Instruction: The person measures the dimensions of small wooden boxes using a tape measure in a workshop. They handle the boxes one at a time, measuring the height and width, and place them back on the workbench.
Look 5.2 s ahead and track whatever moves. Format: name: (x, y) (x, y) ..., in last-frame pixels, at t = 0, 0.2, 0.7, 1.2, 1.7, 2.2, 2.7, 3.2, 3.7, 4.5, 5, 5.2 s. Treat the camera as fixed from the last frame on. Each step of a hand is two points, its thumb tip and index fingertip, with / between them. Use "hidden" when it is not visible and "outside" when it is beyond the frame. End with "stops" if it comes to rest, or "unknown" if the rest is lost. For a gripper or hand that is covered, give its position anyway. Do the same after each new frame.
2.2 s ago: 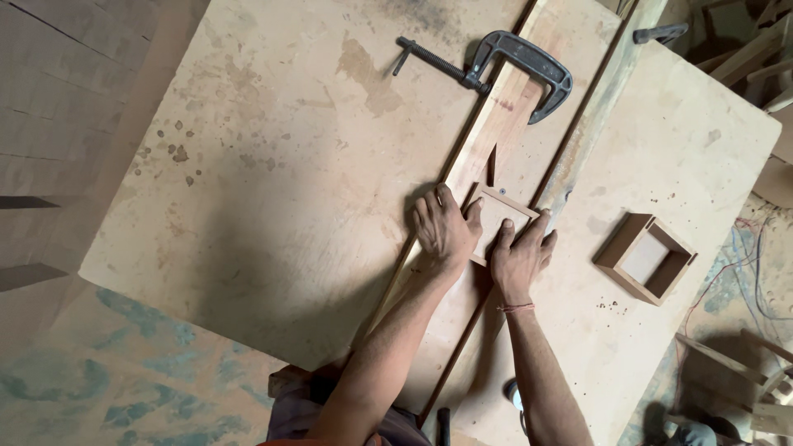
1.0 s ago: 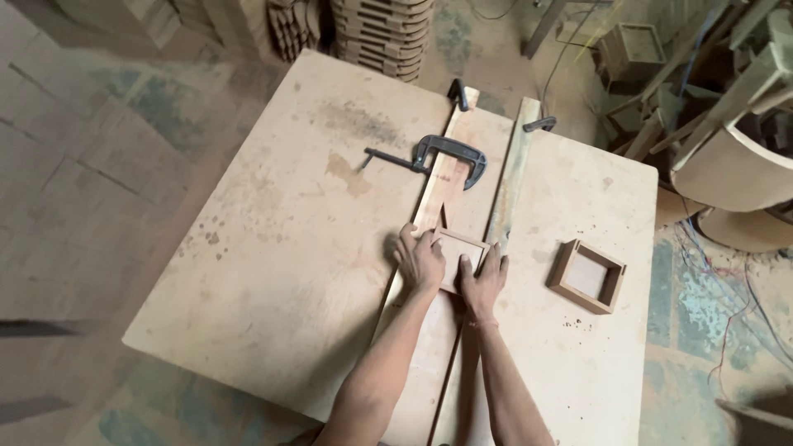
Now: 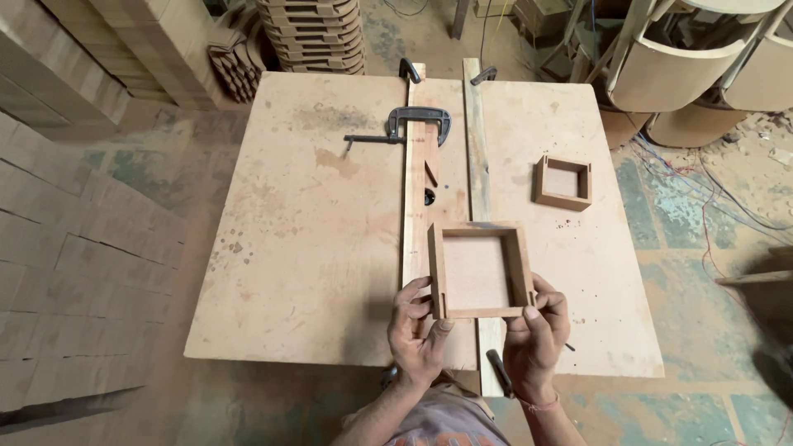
small open wooden box: (481, 269) (477, 285) (435, 329) (438, 331) (401, 303) (432, 320) (430, 323) (463, 395) (446, 369) (446, 371) (376, 330) (410, 337)
blue and white tape measure: (544, 312) (544, 312) (544, 312) (544, 312) (544, 312) (544, 312) (544, 312) (544, 312) (543, 307) (552, 298) (559, 292) (510, 310)
left hand: (447, 320)/(430, 309) (446, 341)/(421, 330) (399, 410)/(361, 335) (430, 372)/(429, 366) (433, 344)/(423, 332) (450, 362)/(444, 357) (452, 362)/(443, 362) (436, 377)/(433, 326) (419, 354)/(411, 310) (416, 375)/(413, 332) (354, 330)/(324, 284) (389, 334)/(356, 279)
right hand: (531, 307)/(536, 304) (529, 330)/(534, 323) (504, 340)/(500, 323) (496, 297)/(469, 277) (441, 335)/(447, 278) (467, 366)/(480, 304) (464, 370)/(474, 306) (471, 356)/(439, 315) (523, 311)/(527, 289) (441, 373)/(425, 331) (584, 310)/(581, 310) (545, 318)/(548, 319)

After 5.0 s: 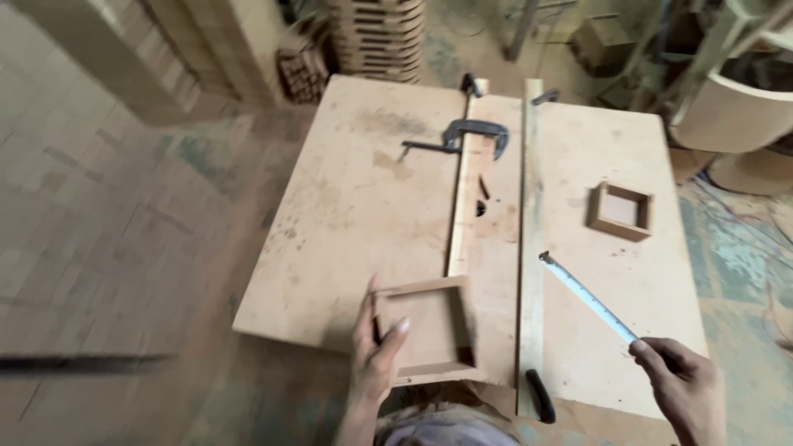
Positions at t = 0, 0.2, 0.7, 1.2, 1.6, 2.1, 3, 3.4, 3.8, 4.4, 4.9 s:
small open wooden box: (425, 330) (460, 341) (453, 356) (461, 356) (462, 354) (450, 344) (446, 360) (452, 364) stops
blue and white tape measure: (613, 322) (562, 331) (521, 315) (534, 314) (532, 313) (533, 318) (491, 348) (502, 355) (512, 354) (510, 350) (505, 352)
left hand: (405, 325)/(378, 278) (440, 334)/(411, 276) (435, 346)/(404, 289) (443, 343)/(418, 287) (443, 341)/(418, 285) (450, 350)/(426, 302) (463, 414)/(436, 327) (471, 420)/(439, 330) (481, 419)/(447, 327) (477, 418)/(446, 325) (473, 421)/(444, 329)
right hand: (640, 345)/(636, 346) (599, 345)/(602, 348) (558, 321)/(558, 320) (572, 320)/(574, 318) (573, 319)/(576, 315) (545, 323)/(544, 324) (507, 363)/(499, 368) (523, 369)/(506, 364) (528, 369)/(508, 359) (527, 365)/(507, 356) (522, 366)/(503, 356)

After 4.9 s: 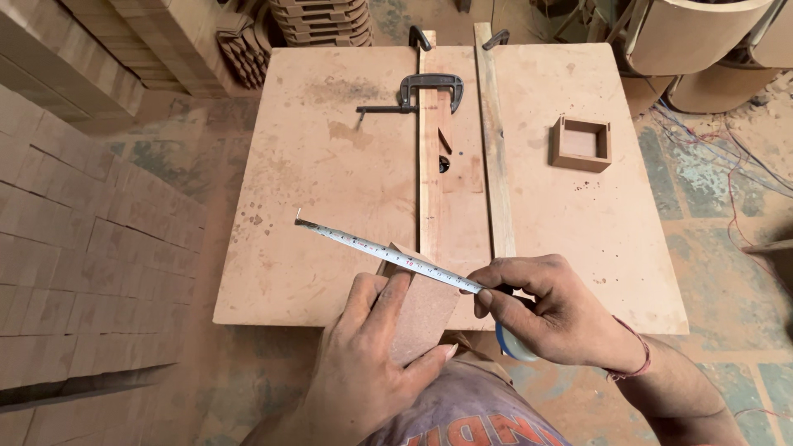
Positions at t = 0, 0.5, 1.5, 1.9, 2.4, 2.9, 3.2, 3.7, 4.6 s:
small open wooden box: (419, 307) (419, 310) (427, 309) (427, 309) (431, 311) (416, 291) (418, 310) (436, 297) (404, 253)
blue and white tape measure: (462, 284) (462, 286) (471, 286) (471, 286) (472, 286) (438, 350) (440, 323) (479, 249) (416, 309)
left hand: (443, 357)/(404, 275) (443, 358)/(404, 273) (452, 358)/(412, 275) (452, 358)/(411, 275) (456, 357)/(412, 274) (420, 291)/(372, 252) (388, 309)/(382, 285) (435, 335)/(398, 303) (419, 301)/(362, 287)
right hand: (485, 296)/(466, 291) (484, 297)/(467, 295) (491, 300)/(473, 293) (491, 298)/(473, 293) (493, 298)/(474, 293) (451, 356)/(440, 366) (463, 334)/(456, 343) (512, 267)/(499, 265) (449, 328)/(428, 326)

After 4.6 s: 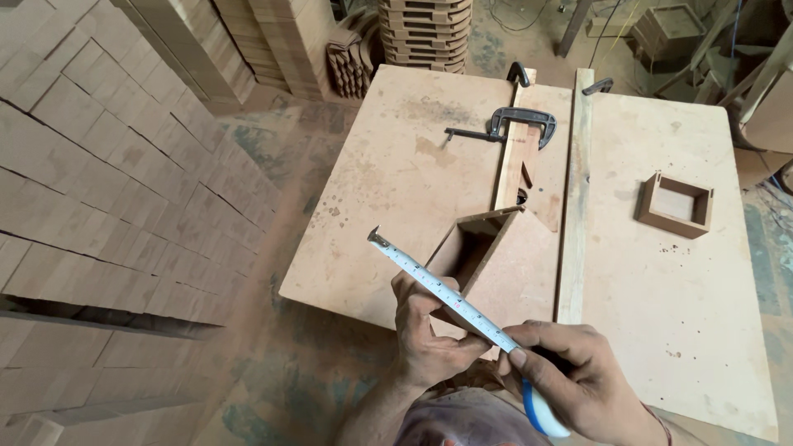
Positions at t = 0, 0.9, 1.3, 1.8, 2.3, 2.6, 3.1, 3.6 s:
blue and white tape measure: (488, 330) (494, 343) (496, 343) stops
left hand: (495, 323)/(449, 295) (514, 348)/(453, 308) (515, 347)/(457, 306) (514, 345)/(458, 307) (515, 347)/(459, 306) (518, 342)/(463, 304) stops
right hand: (519, 356)/(497, 349) (535, 379)/(507, 350) (532, 377)/(506, 350) (533, 376)/(507, 350) stops

